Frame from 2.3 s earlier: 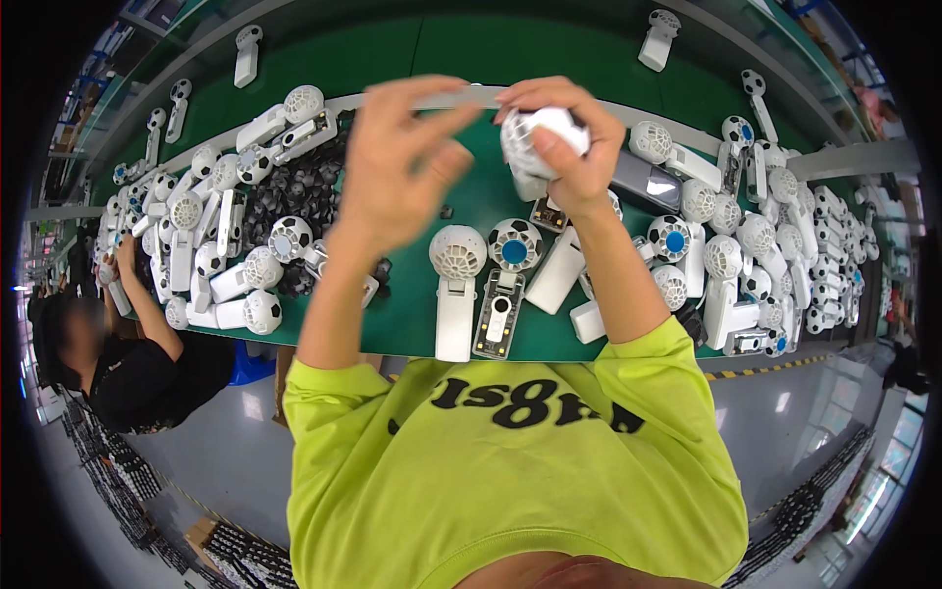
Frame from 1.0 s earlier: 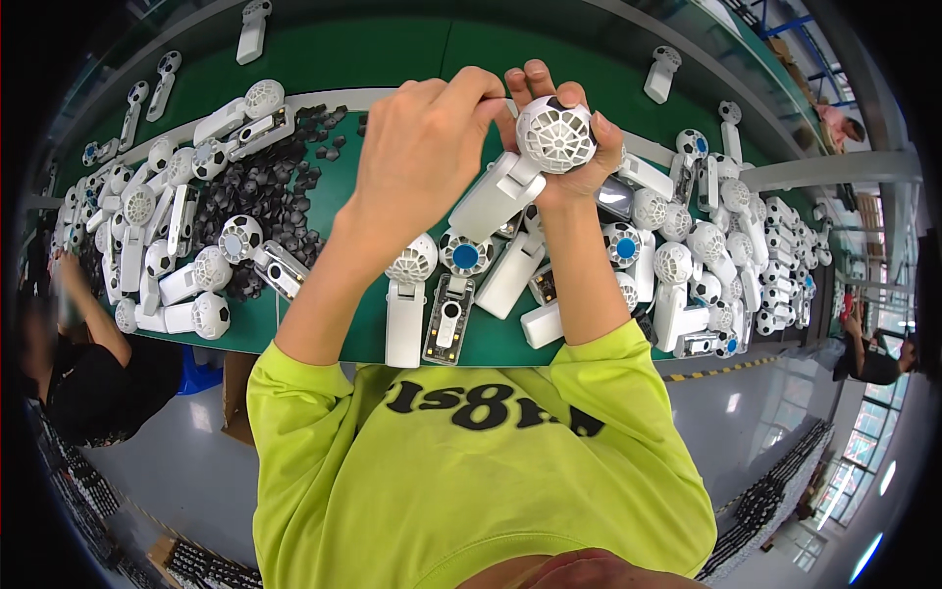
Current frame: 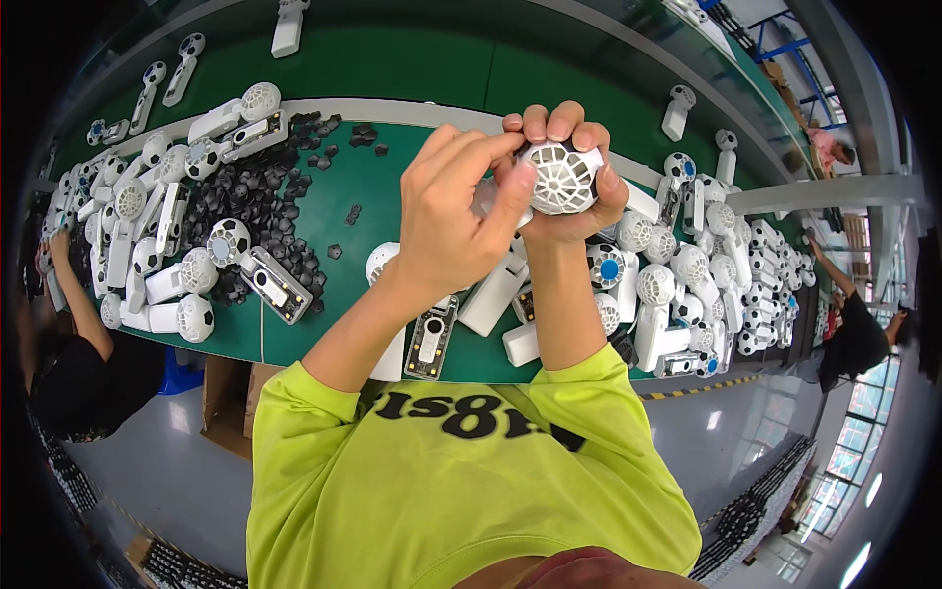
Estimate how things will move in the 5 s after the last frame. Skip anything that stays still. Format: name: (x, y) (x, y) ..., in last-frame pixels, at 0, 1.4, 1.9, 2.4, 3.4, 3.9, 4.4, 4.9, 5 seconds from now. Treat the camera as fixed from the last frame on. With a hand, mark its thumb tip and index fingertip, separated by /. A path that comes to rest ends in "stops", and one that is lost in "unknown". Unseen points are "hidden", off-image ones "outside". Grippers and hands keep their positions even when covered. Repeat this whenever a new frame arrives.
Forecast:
white soccer-ball handheld fan: (542, 191) (520, 119) (778, 192) stops
white soccer-ball handheld fan: (184, 68) (184, 68) (184, 68) (222, 48) (481, 162) (553, 238) (760, 292) (611, 226) (608, 228)
small black pentagon piece: hidden hidden hidden hidden hidden (443, 171) (490, 214) (482, 216) (481, 212)
left hand: (532, 178)/(522, 145) (439, 166)/(427, 130) (401, 171)/(409, 156) (395, 161)/(393, 159) (378, 172)/(375, 162) (438, 183)/(432, 169) (474, 210)/(476, 206) (487, 219)/(459, 209) (487, 218)/(459, 199)
right hand: (614, 179)/(577, 150) (493, 91)/(502, 70) (458, 74)/(457, 52) (242, 81)/(251, 58) (574, 64)/(566, 35) (535, 106)/(502, 83) (552, 153)/(529, 128) (549, 162)/(516, 137) (539, 160)/(513, 138)

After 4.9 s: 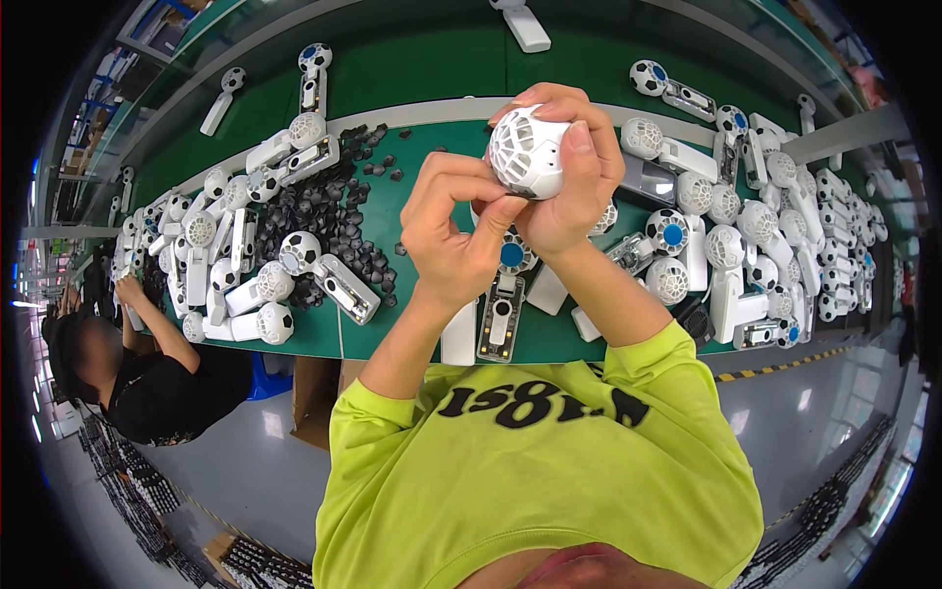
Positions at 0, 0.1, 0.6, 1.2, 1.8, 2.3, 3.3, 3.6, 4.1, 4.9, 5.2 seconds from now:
white soccer-ball handheld fan: (527, 155) (524, 155) (538, 142) (538, 146) (553, 130) (553, 147) (560, 142) (553, 147) (541, 181) (541, 177) (567, 151)
left hand: (525, 196)/(496, 190) (525, 194)/(494, 180) (450, 161)/(446, 148) (488, 118)/(503, 105) (515, 148)/(519, 117) (429, 143)/(421, 128) (496, 131)/(504, 128) (481, 138)/(478, 133) (483, 168)/(467, 162) (504, 191)/(494, 185) (409, 160)/(406, 155)
right hand: (568, 129)/(533, 112) (559, 129)/(531, 113) (574, 58)/(544, 54) (552, 73)/(503, 96) (515, 96)/(509, 100) (556, 76)/(555, 72) (577, 135)/(552, 101) (530, 163)/(556, 107) (484, 213)/(547, 199) (489, 215)/(516, 201) (549, 148)/(551, 103)

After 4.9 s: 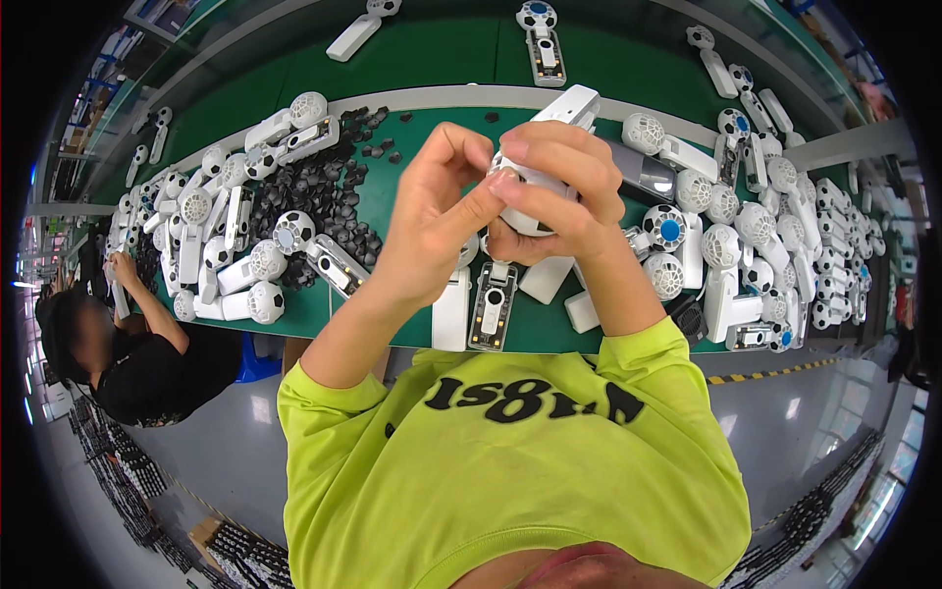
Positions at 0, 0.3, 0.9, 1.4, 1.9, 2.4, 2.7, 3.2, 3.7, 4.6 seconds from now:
white soccer-ball handheld fan: (542, 159) (573, 135) (563, 148) (564, 142) (521, 74) (753, 100) hidden hidden hidden hidden
white soccer-ball handheld fan: (542, 44) (542, 44) (542, 44) (542, 44) (542, 44) (542, 44) (569, 19) (534, 163) (677, 343) (488, 193)
small black pentagon piece: hidden hidden hidden hidden hidden hidden hidden (430, 113) (472, 131) hidden
left hand: (504, 171)/(494, 165) (409, 141)/(406, 137) (446, 136)/(438, 131) (529, 130)/(521, 108) (508, 115)/(495, 80) (389, 128)/(383, 114) (412, 114)/(402, 106) (439, 117)/(423, 130) (486, 138)/(467, 124) (430, 145)/(424, 129)
right hand: (487, 195)/(516, 180) (552, 131)/(556, 87) (646, 97)/(606, 86) (625, 119)/(581, 94) (527, 35)/(516, 21) (663, 41)/(679, 25) (612, 34)/(618, 3) (550, 47)/outside (680, 69)/(654, 6) (448, 175)/(461, 119)

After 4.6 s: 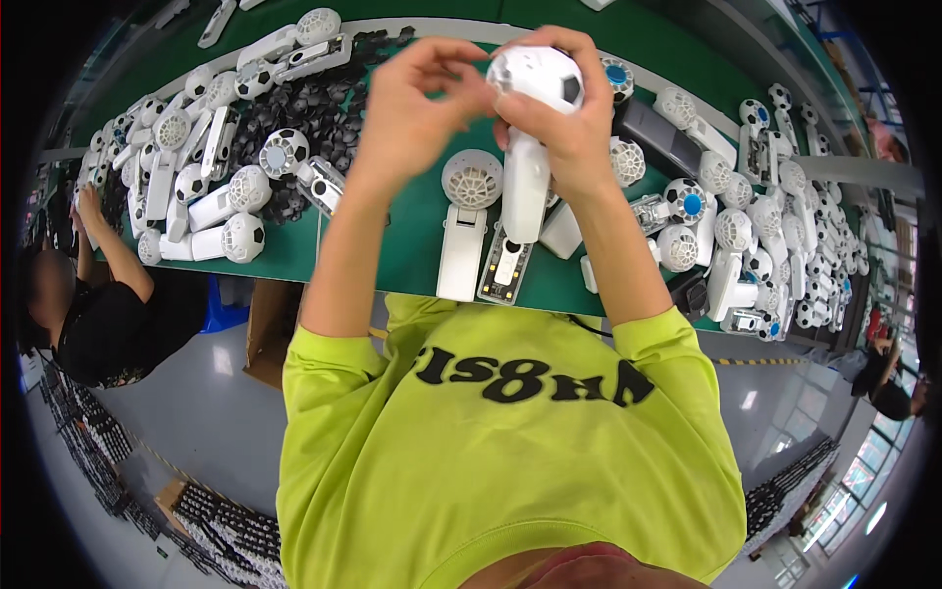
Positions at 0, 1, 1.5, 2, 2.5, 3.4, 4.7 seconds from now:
white soccer-ball handheld fan: (531, 133) (522, 139) (526, 144) (534, 151) (537, 154) (528, 167) (564, 179)
left hand: (473, 71)/(466, 55) (443, 105)/(437, 96) (458, 138)/(478, 105) (405, 181)/(402, 161) (441, 146)/(442, 128) (516, 179)/(503, 142) (414, 197)/(420, 183)
right hand: (506, 101)/(522, 48) (475, 144)/(490, 81) (465, 173)/(483, 97) (510, 116)/(501, 102) (581, 136)/(531, 84) (522, 201)/(495, 127) (651, 120)/(616, 93)

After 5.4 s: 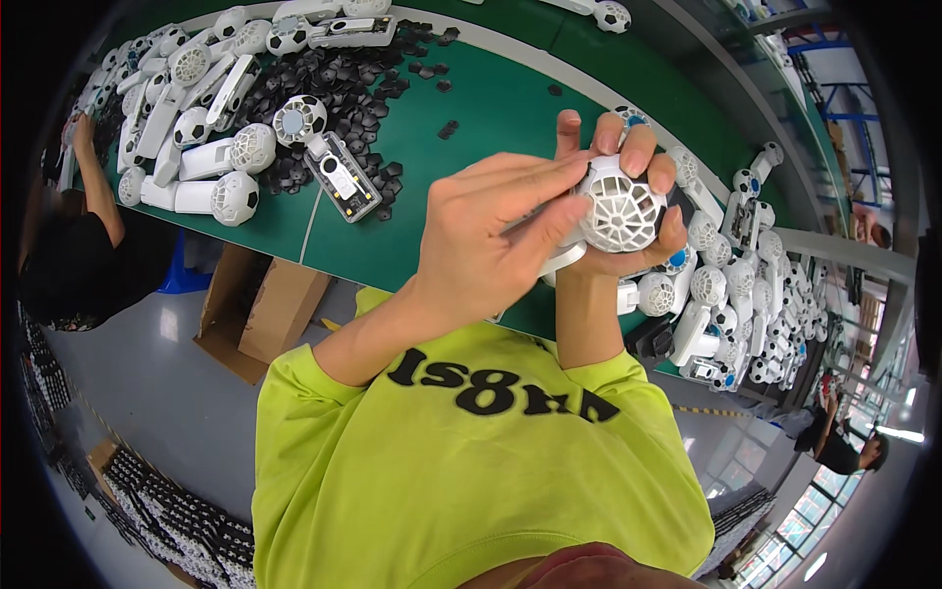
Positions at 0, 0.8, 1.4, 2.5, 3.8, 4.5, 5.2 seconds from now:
white soccer-ball handheld fan: (603, 218) (711, 91) (739, 130) (739, 130) hidden hidden hidden
white soccer-ball handheld fan: outside outside outside (687, 58) (639, 118) (488, 101) (352, 81)
left hand: (582, 211)/(583, 167) (512, 134)/(509, 90) (451, 123)/(440, 109) (420, 78)/(413, 64) (614, 160)/(611, 149) (561, 129)/(547, 54) (394, 58)/(408, 65)
right hand: (682, 227)/(654, 194) (699, 70)/(722, 62) (561, 11)/outside (729, 57)/(684, 10) (697, 116)/(679, 88) (608, 87)/(612, 67) (740, 204)/(749, 196)

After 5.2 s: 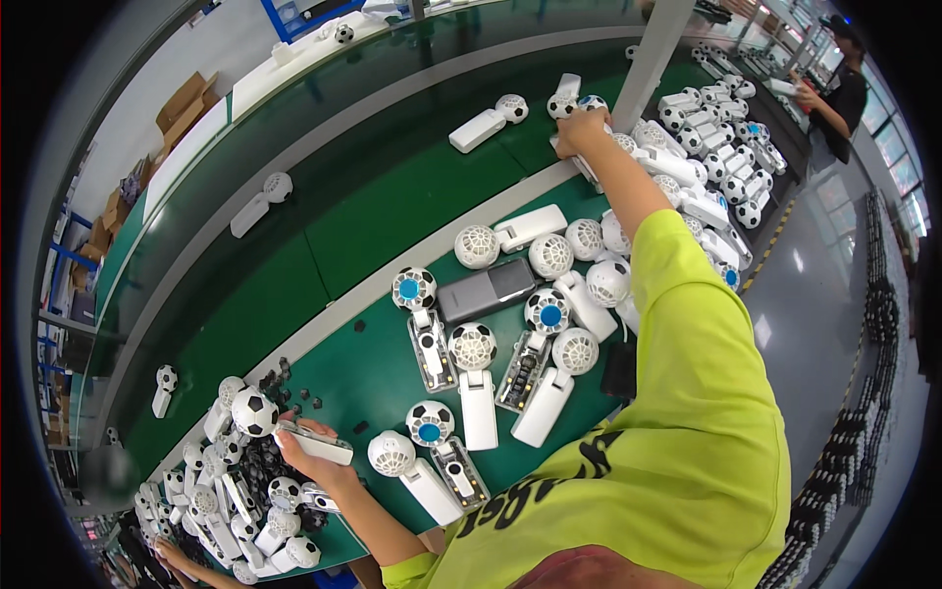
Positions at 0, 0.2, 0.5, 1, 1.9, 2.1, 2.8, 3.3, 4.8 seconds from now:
white soccer-ball handheld fan: (287, 427) (292, 426) (292, 429) (298, 433) (370, 360) (376, 363) (334, 420) (361, 372) (368, 388)
white soccer-ball handheld fan: (580, 125) (581, 125) (554, 161) (536, 171) (499, 245) stops
small black pentagon piece: hidden hidden hidden hidden (312, 395) (314, 398) (330, 421) hidden hidden
left hand: (277, 432)/(290, 411) (283, 430)/(293, 410) (282, 433)/(293, 413) (292, 434)/(300, 413) (309, 402)/(301, 390) (322, 394)/(314, 383) (325, 424)/(305, 421) (298, 418)/(298, 414) (352, 406)/(339, 398)
right hand: (572, 149)/(570, 129) (572, 154)/(568, 133) (561, 187)/(550, 156) (529, 188)/(557, 168) (322, 341)/(328, 308) (332, 318)/(332, 305) (338, 426)/(312, 381) (335, 348)/(328, 333) (358, 403)/(342, 380)

